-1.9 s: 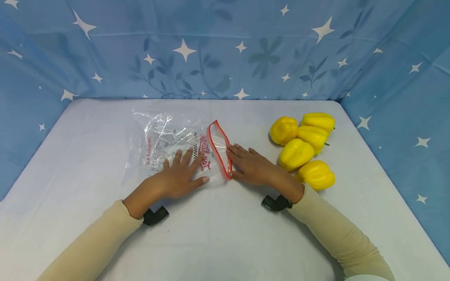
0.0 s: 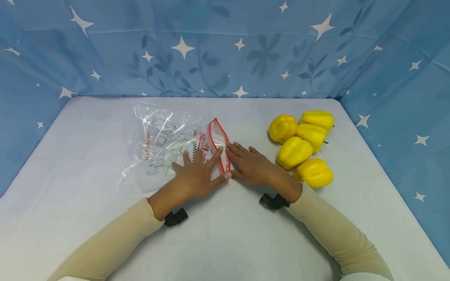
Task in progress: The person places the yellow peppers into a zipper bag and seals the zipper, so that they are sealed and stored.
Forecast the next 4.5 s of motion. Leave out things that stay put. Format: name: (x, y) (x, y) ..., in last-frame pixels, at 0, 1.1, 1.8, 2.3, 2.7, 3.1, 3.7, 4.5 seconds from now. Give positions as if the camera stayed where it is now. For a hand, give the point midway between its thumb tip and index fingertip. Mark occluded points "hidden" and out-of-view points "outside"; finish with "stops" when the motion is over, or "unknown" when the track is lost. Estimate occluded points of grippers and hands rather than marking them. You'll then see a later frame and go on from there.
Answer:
left hand: (228, 161) (226, 166) (220, 160) (217, 161) (218, 154) (220, 153) (219, 157) (217, 157)

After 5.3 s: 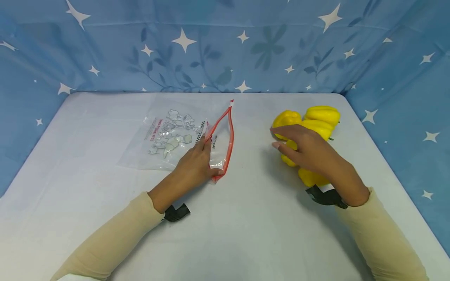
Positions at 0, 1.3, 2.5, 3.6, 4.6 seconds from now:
yellow bell pepper: (290, 155) (294, 152) (256, 142) (229, 137) (225, 133)
right hand: (277, 139) (300, 148) (263, 137) (233, 131) (239, 124)

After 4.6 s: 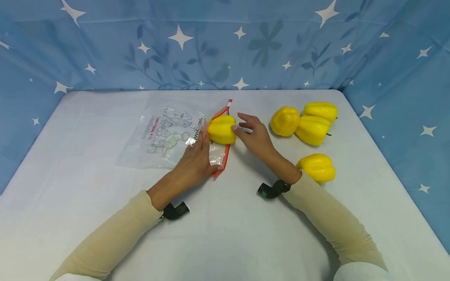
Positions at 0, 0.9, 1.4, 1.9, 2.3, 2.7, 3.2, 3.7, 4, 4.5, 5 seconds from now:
yellow bell pepper: (222, 130) (217, 127) (213, 126) (209, 124) (205, 122) (201, 120) (191, 120) (183, 122) stops
right hand: (237, 121) (229, 121) (228, 118) (224, 117) (222, 116) (216, 117) (209, 120) (203, 117) (209, 121) (220, 129) (243, 121)

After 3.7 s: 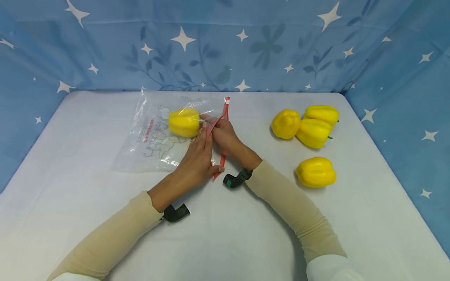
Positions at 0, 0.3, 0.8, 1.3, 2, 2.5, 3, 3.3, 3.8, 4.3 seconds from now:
yellow bell pepper: (285, 124) (285, 124) (285, 124) (285, 124) (285, 124) (286, 124) (285, 125) (284, 125) (282, 126) (279, 111)
right hand: (205, 119) (210, 122) (221, 130) (244, 122) (297, 97) (290, 111) (290, 114) (289, 118) (290, 118) (290, 103)

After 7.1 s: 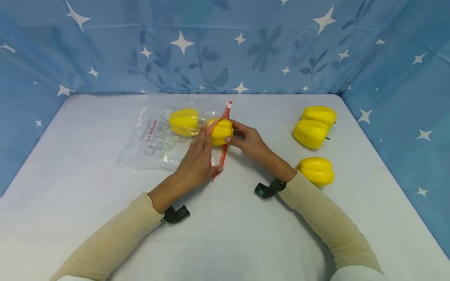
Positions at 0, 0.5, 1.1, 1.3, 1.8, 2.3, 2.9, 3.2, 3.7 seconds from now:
yellow bell pepper: (219, 132) (214, 129) (211, 128) (210, 126) (202, 124) (201, 123) (194, 123) (192, 123) (189, 123)
right hand: (231, 129) (226, 128) (224, 125) (223, 125) (224, 127) (225, 126) (217, 125) (214, 125) (212, 127)

